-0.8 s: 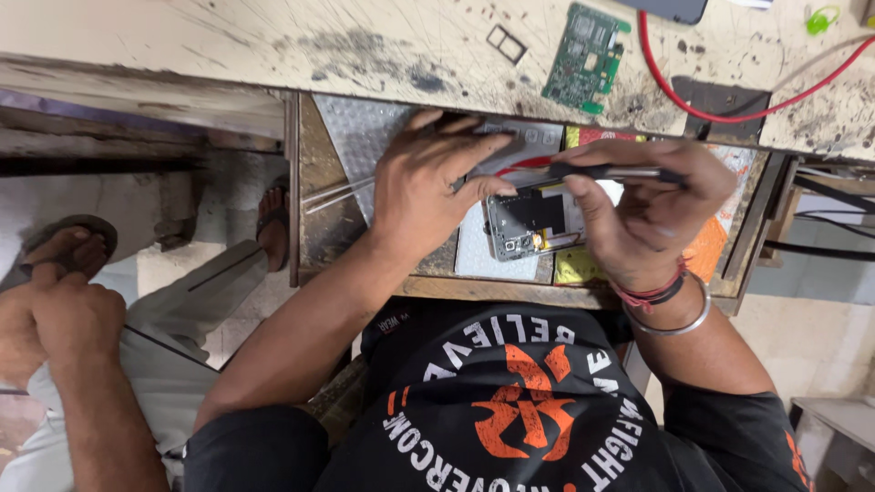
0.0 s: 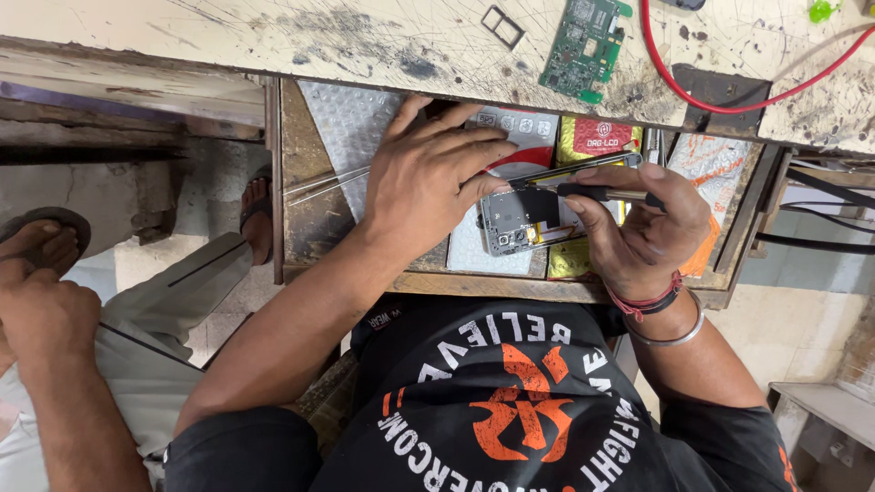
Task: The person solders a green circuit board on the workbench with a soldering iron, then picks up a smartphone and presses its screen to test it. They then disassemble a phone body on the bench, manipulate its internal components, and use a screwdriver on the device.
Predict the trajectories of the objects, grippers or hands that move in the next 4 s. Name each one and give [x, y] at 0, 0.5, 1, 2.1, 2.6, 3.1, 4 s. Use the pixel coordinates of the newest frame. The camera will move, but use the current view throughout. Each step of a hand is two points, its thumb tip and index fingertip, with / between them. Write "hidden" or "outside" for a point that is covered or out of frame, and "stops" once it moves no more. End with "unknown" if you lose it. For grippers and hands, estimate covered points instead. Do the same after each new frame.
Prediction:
black and silver precision screwdriver: [602, 193] [574, 195] [567, 185] [568, 133] [589, 136] outside [621, 89]
left hand: [504, 190]/[510, 148] [502, 190]/[507, 150] [502, 183]/[500, 153] [506, 152]/[502, 125] [506, 161]/[503, 134] [492, 148]/[498, 128] [499, 147]/[488, 101]
right hand: [568, 201]/[645, 166] [559, 203]/[584, 180] [553, 188]/[572, 157] [551, 154]/[569, 112] [581, 147]/[620, 107] outside [596, 94]/[690, 55]

